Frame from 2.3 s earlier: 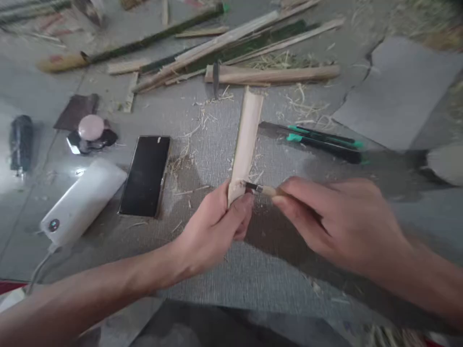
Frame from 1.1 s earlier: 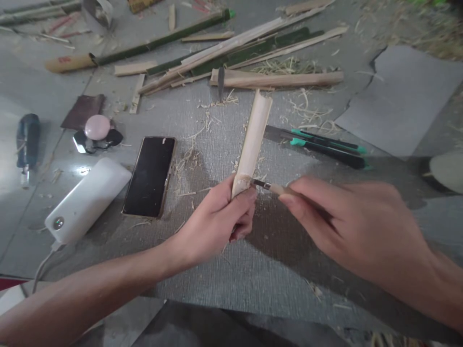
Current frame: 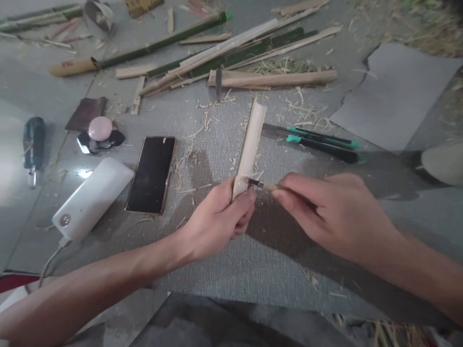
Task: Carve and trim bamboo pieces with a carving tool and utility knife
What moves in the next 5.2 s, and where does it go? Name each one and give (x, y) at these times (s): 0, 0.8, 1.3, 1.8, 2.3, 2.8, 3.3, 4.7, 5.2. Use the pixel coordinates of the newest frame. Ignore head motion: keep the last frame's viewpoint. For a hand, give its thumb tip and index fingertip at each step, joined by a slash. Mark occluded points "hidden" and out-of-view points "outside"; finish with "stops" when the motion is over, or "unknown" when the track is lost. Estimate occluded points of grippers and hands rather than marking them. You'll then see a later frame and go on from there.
split bamboo piece: (250, 150) (254, 150) (245, 143) (244, 144) (244, 145) (247, 144) (252, 148) (248, 141) (250, 141)
wooden-handled carving tool: (275, 190) (273, 191) (280, 185) (277, 187) (272, 192) (274, 196) (274, 195) (285, 181) (300, 173)
left hand: (287, 195)/(243, 207) (273, 201)/(238, 216) (270, 192)/(247, 200) (261, 199)/(248, 198) (261, 216)/(250, 202) (263, 209)/(253, 200) (261, 217)/(255, 205) (258, 198)/(249, 196) (252, 162)/(222, 179)
right hand: (276, 190)/(295, 213) (267, 194)/(282, 212) (273, 185)/(300, 209) (278, 187)/(302, 215) (271, 192)/(290, 218) (273, 196)/(292, 219) (272, 196)/(300, 221) (282, 183)/(301, 205) (307, 175)/(296, 181)

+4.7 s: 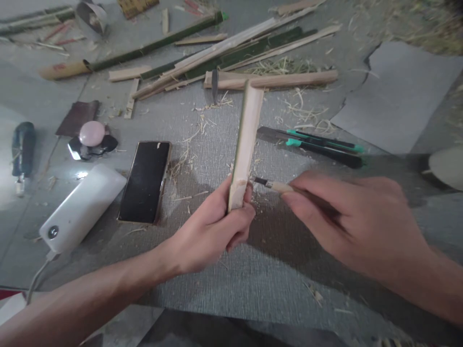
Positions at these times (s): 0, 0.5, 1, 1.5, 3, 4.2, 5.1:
split bamboo piece: (245, 147) (247, 146) (239, 140) (252, 143) (252, 135) (249, 136) (247, 149)
wooden-handled carving tool: (285, 189) (302, 180) (276, 193) stops
left hand: (257, 206)/(247, 205) (250, 169)/(218, 187) (241, 176)/(232, 189) (254, 194)/(245, 199) (244, 184)/(246, 197) (248, 187)/(245, 197) (252, 196)/(241, 203)
right hand: (282, 191)/(302, 214) (308, 183)/(297, 189) (281, 195)/(275, 201) (285, 193)/(276, 202) (284, 195)/(276, 209) (283, 195)/(274, 209) (278, 195)/(281, 214)

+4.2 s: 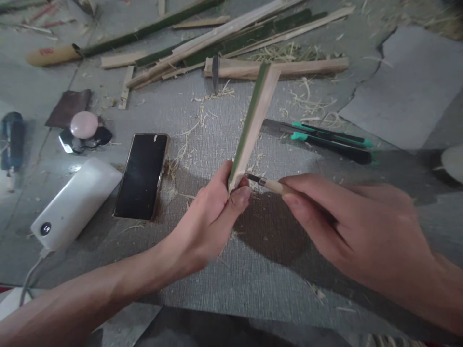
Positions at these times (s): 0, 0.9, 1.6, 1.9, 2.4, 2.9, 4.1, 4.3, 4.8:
split bamboo piece: (252, 128) (250, 143) (247, 143) (248, 142) (253, 139) (242, 131) (235, 147) (232, 151) (225, 146)
wooden-handled carving tool: (281, 188) (279, 189) (275, 188) (277, 185) (283, 183) (286, 182) (287, 168) (290, 179) (290, 179)
green and black utility knife: (319, 142) (319, 142) (319, 142) (319, 142) (319, 142) (319, 142) (319, 142) (310, 138) (316, 143)
left hand: (251, 183)/(247, 194) (254, 193)/(243, 200) (253, 190)/(244, 196) (256, 191)/(247, 199) (267, 204)/(249, 202) (267, 182)/(242, 196) (239, 173)/(234, 173) (246, 179)/(231, 178) (241, 177)/(234, 172)
right hand: (289, 192)/(278, 206) (283, 192)/(284, 212) (275, 190)/(278, 212) (280, 190)/(277, 202) (274, 181)/(277, 206) (286, 186)/(280, 198) (286, 172)/(284, 181) (312, 148)/(299, 146) (310, 158)/(318, 138)

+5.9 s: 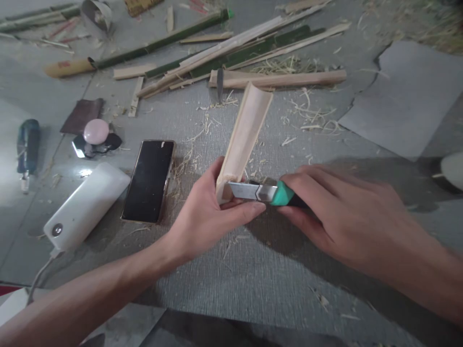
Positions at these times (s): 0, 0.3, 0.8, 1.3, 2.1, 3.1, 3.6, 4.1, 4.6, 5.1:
split bamboo piece: (243, 142) (243, 145) (241, 145) (241, 146) (234, 143) (241, 144) (235, 146) (234, 145) (230, 151) (229, 151)
green and black utility knife: (279, 194) (276, 194) (276, 194) (274, 195) (277, 196) (275, 198) (272, 196) stops
left hand: (268, 215)/(239, 183) (265, 206)/(243, 188) (263, 198)/(240, 200) (263, 197)/(246, 204) (266, 214)/(240, 190) (266, 200)/(246, 204) (265, 199)/(247, 204) (268, 207)/(239, 210) (265, 204)/(234, 209) (274, 207)/(231, 211)
right hand: (286, 201)/(288, 203) (284, 200)/(286, 202) (283, 198)/(288, 203) (278, 198)/(284, 200) (286, 198)/(286, 202) (281, 201)/(283, 202) (274, 203)/(281, 202) (274, 204)/(278, 205) (268, 203)/(274, 201) (275, 200)/(264, 209)

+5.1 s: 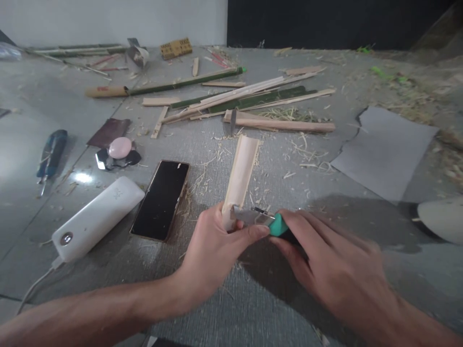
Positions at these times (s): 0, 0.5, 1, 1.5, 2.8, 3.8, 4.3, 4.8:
split bamboo piece: (239, 180) (234, 181) (237, 181) (240, 179) (247, 186) (260, 186) (238, 158) hidden
green and black utility knife: (275, 225) (274, 225) (275, 224) (277, 221) (330, 180) (345, 181) (352, 150) (342, 152)
left hand: (277, 236)/(238, 235) (275, 235)/(232, 239) (277, 235)/(236, 236) (267, 227)/(237, 235) (274, 226)/(246, 230) (265, 221)/(256, 208) (250, 178)/(246, 173) unknown
right hand: (279, 229)/(267, 237) (275, 232)/(276, 234) (272, 230)/(273, 240) (285, 226)/(268, 235) (326, 188)/(322, 187) (312, 186)/(317, 198) (325, 157)/(326, 160) (333, 147)/(327, 155)

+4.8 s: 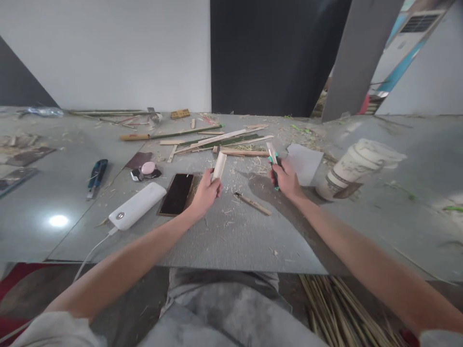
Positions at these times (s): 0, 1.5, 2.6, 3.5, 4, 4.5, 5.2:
split bamboo piece: hidden (226, 149) (232, 148) (231, 149) (231, 150) (233, 152) (233, 142)
green and black utility knife: (273, 162) (255, 147) (253, 145) (253, 146) (253, 146) (251, 150) (261, 148)
right hand: (268, 159)/(269, 165) (251, 149)/(257, 149) (248, 147)/(254, 148) (249, 147)/(255, 148) (249, 148)/(255, 149) (247, 154)/(251, 154) (254, 154)/(263, 158)

